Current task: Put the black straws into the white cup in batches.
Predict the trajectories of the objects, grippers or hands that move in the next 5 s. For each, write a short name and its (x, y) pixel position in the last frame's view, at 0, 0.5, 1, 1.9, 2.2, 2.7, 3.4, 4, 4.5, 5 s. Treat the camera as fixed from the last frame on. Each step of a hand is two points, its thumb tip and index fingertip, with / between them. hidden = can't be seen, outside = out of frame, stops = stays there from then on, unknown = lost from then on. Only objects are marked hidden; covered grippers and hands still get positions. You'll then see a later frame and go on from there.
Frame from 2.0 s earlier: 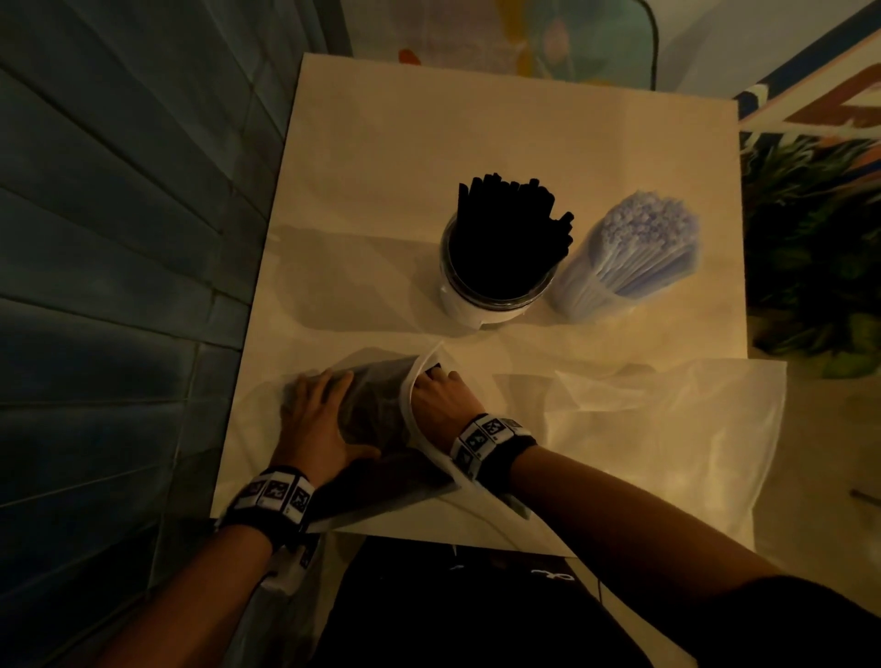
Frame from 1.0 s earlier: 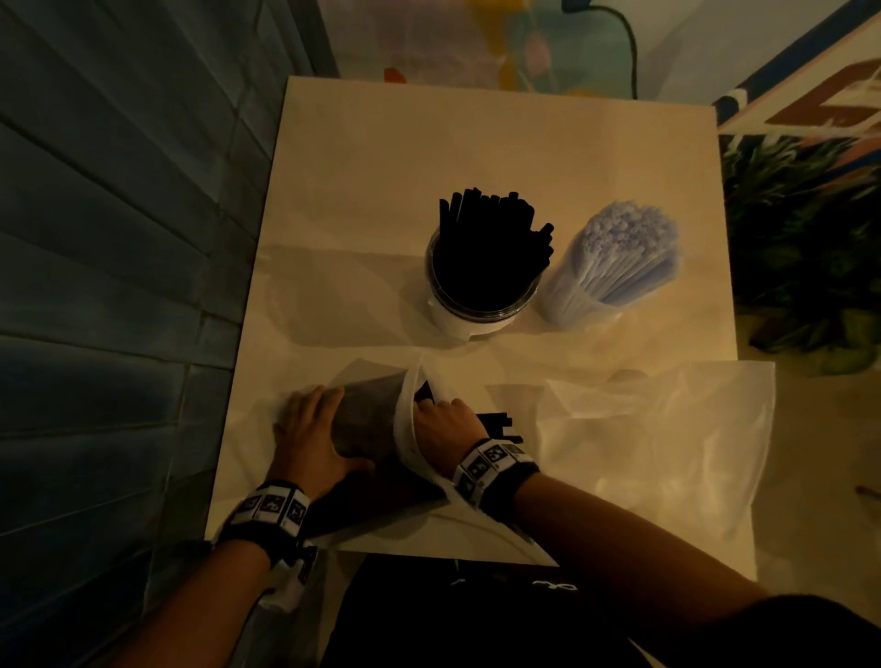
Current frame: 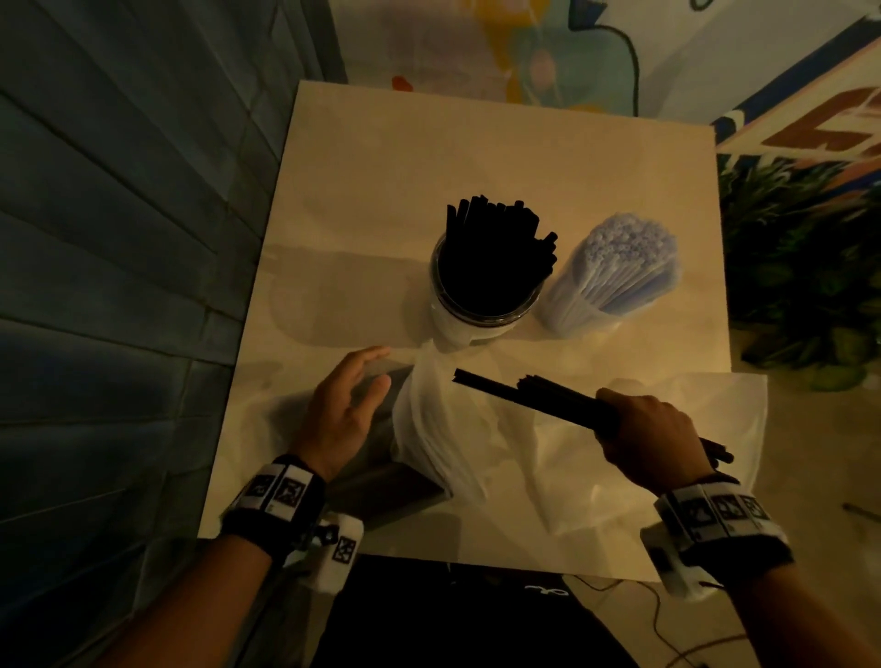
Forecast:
bunch of black straws: (595, 413) (478, 420) (488, 346) (556, 186) (511, 230) hidden hidden hidden hidden hidden
bunch of black straws: hidden hidden hidden hidden hidden hidden hidden hidden (459, 415) (479, 412)
left hand: (385, 379)/(390, 351) (386, 366)/(421, 364) (374, 367)/(436, 373) (386, 408)/(366, 381) (371, 475)/(337, 383) (369, 476)/(336, 390) (383, 491)/(341, 393) (384, 493)/(339, 397) (382, 487)/(341, 393) (382, 482)/(341, 391)
right hand: (593, 420)/(591, 418) (458, 423)/(457, 419) (414, 353)/(429, 363) (503, 173)/(513, 194) (489, 188)/(507, 191) (514, 344)/(509, 350) (407, 415)/(399, 395) (411, 412)/(415, 384) (458, 434)/(456, 397) (413, 418)/(416, 391)

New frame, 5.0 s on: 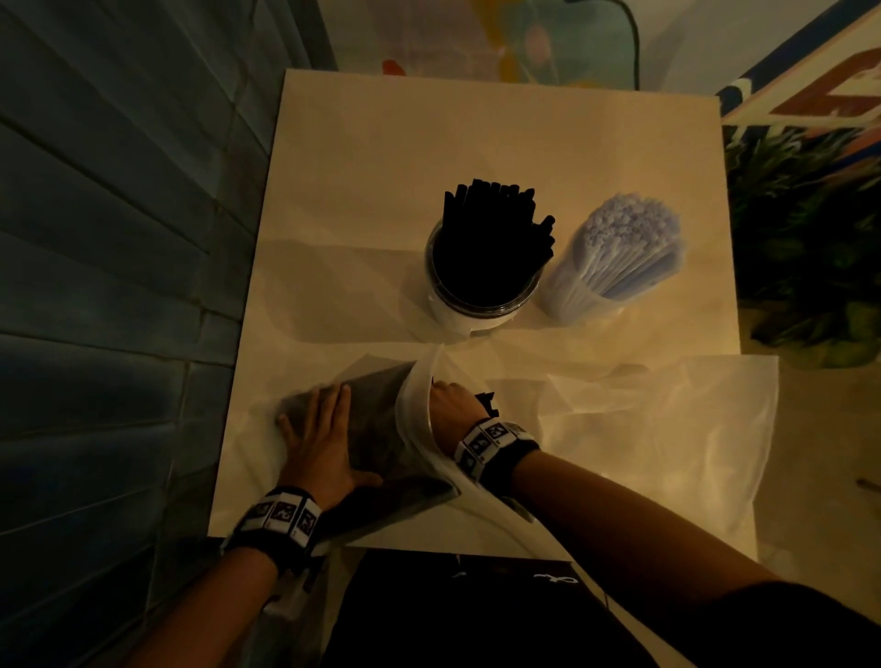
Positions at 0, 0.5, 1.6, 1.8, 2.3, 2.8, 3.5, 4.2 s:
bunch of black straws: (482, 404) (486, 418) (395, 374) (362, 333) (458, 204) hidden hidden hidden
left hand: (386, 476)/(342, 387) (385, 476)/(342, 388) (478, 363)/(459, 386) (448, 309)/(430, 321) (509, 186)/(500, 221) (476, 248)/(452, 198) (369, 469)/(330, 395) (369, 475)/(334, 400)
right hand: (415, 412)/(418, 384) (491, 424)/(479, 412) (414, 404)/(410, 381) (427, 388)/(437, 361) (497, 380)/(503, 383) (501, 384)/(495, 390) (412, 423)/(404, 392) (397, 421)/(404, 392)

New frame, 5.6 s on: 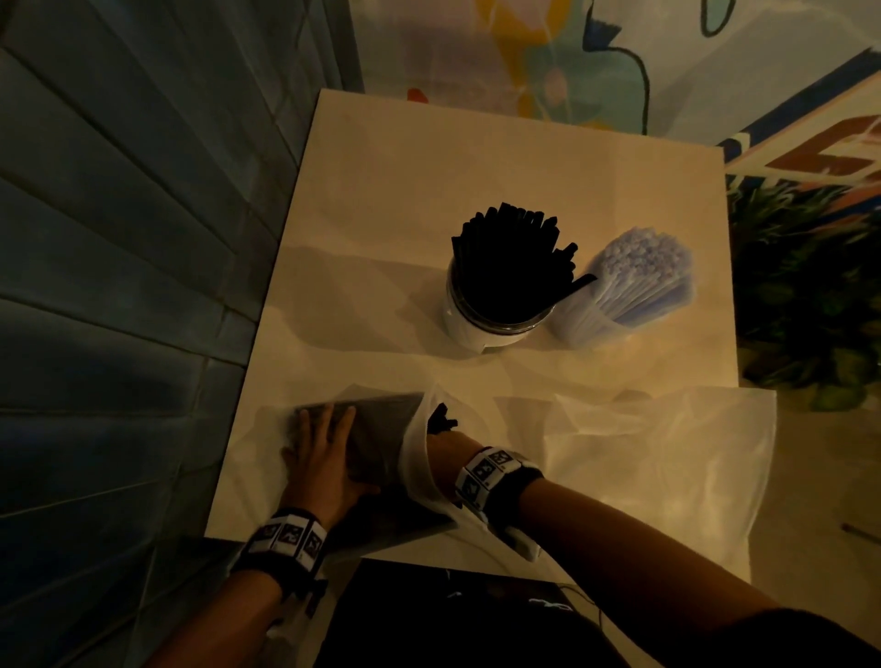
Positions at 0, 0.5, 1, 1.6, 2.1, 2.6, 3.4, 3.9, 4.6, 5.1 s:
bunch of black straws: hidden (482, 456) (464, 447) (505, 457) (559, 460) (553, 443) (485, 390) (518, 384) (545, 243) hidden
left hand: (378, 483)/(348, 409) (376, 478)/(347, 404) (376, 477)/(347, 402) (376, 477)/(346, 403) (377, 476)/(345, 403) (377, 467)/(349, 399) (386, 340)/(435, 339) (449, 383)/(482, 382) (436, 325)/(432, 315) (490, 339)/(451, 262)
right hand: (437, 465)/(436, 451) (417, 471)/(415, 426) (453, 450)/(451, 432) (496, 458)/(491, 449) (555, 473)/(562, 476) (549, 456)/(547, 450) (459, 405)/(465, 396) (461, 375)/(464, 382) (512, 223)/(528, 229) (550, 336)/(585, 300)

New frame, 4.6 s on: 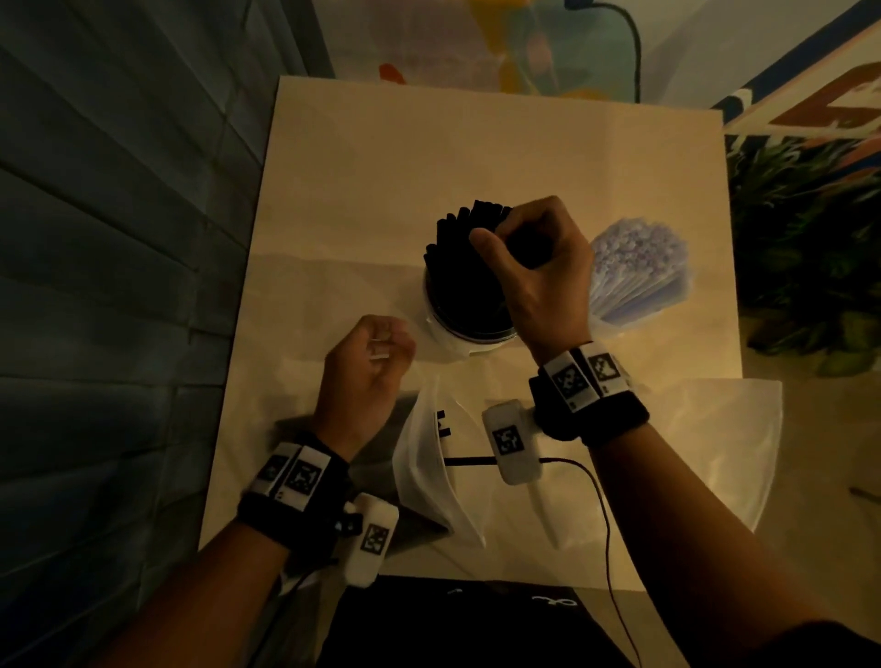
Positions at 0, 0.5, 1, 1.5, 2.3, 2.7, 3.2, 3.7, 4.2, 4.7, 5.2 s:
clear plastic bag of black straws: (379, 482) (379, 482) (379, 482) (379, 482) (369, 477) (360, 483) (357, 483) (365, 484) (365, 485) (369, 485) (374, 477)
left hand: (410, 341)/(405, 330) (469, 354)/(425, 268) (489, 318)/(474, 226) (482, 296)/(456, 197) (347, 504)/(325, 412) (351, 493)/(328, 408) (357, 490)/(331, 407) (358, 490)/(333, 409) (357, 482)/(328, 410) (358, 493)/(333, 411) (357, 483)/(327, 406)
right hand: (481, 231)/(501, 235) (533, 348)/(570, 304) (483, 290)/(518, 230) (512, 254)/(560, 194) (457, 459)/(446, 450) (394, 486)/(388, 440) (382, 472)/(382, 423) (392, 480)/(396, 449) (388, 484)/(396, 470) (428, 487)/(426, 471) (575, 478)/(567, 472)

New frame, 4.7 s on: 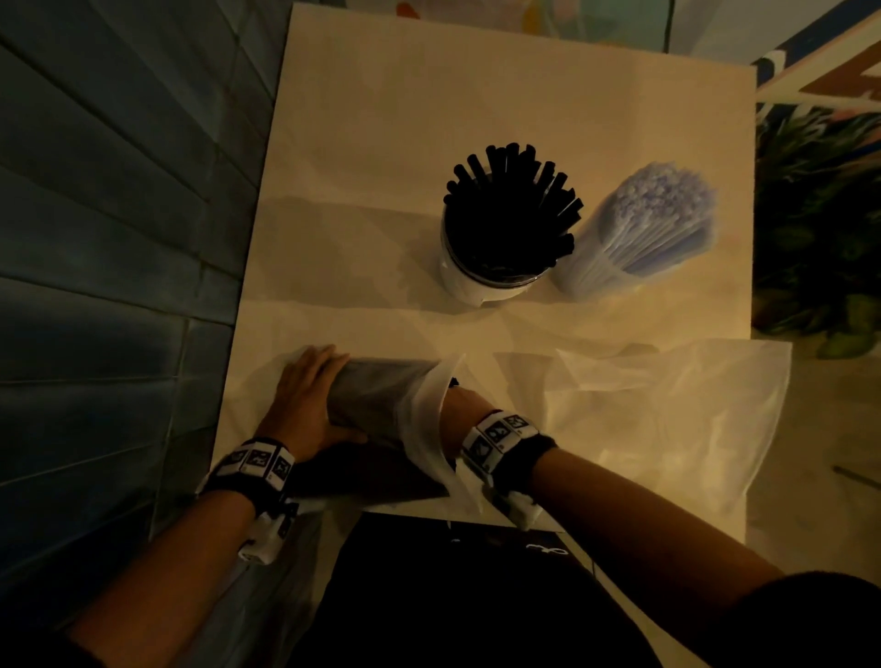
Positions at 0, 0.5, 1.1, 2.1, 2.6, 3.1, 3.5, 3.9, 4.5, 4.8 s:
bunch of black straws: hidden (563, 402) (365, 315) (484, 347) (632, 158) hidden hidden hidden hidden hidden
clear plastic bag of black straws: (377, 427) (382, 420) (403, 409) (403, 409) (403, 409) (403, 409) (403, 409) (403, 409) (403, 409) (375, 425)
left hand: (365, 434)/(343, 356) (365, 426)/(337, 351) (416, 290)/(416, 302) (465, 402)/(481, 364) (481, 296)/(435, 225) (518, 260)/(496, 159) (515, 253)/(498, 160) (520, 222)/(497, 161) (425, 287)/(402, 234) (357, 418)/(346, 361)
right hand: (437, 429)/(433, 416) (580, 427)/(573, 423) (412, 377)/(397, 328) (435, 330)/(451, 355) (632, 78)/(615, 144) (540, 274)/(601, 217) (487, 257)/(550, 182) (498, 210)/(534, 162) (558, 273)/(568, 258) (448, 416)/(437, 404)

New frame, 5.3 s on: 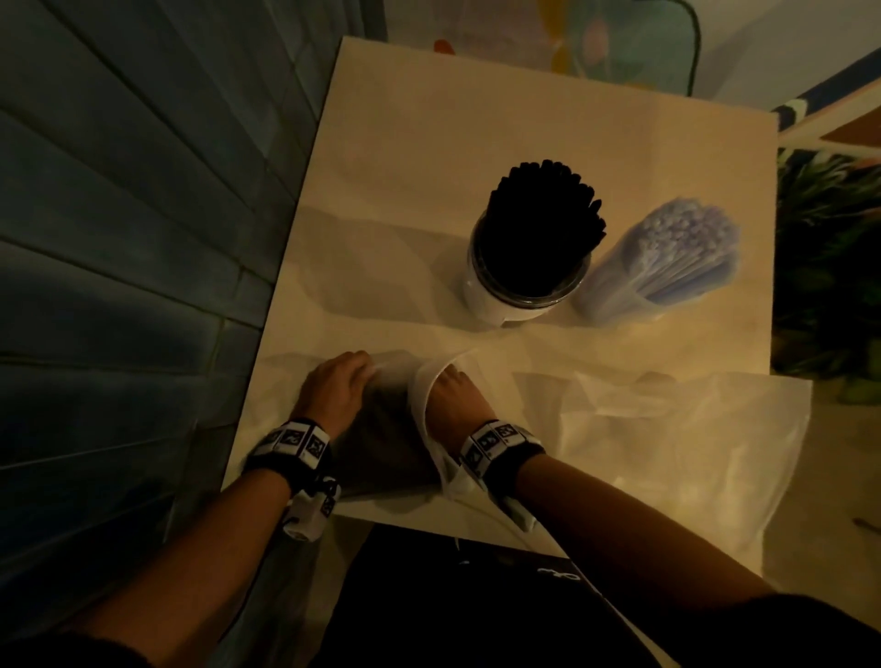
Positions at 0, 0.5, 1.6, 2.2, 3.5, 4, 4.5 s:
bunch of black straws: hidden hidden (494, 293) (551, 201) hidden hidden hidden
clear plastic bag of black straws: (385, 427) (390, 427) (438, 424) (438, 424) (389, 409) (380, 413) (382, 414)
left hand: (372, 366)/(366, 375) (369, 367)/(365, 375) (567, 270)/(532, 289) (598, 185)/(580, 209) (337, 365)/(323, 379) stops
right hand: (417, 400)/(415, 368) (441, 423)/(440, 407) (496, 354)/(507, 346) (577, 403)/(587, 392) unknown

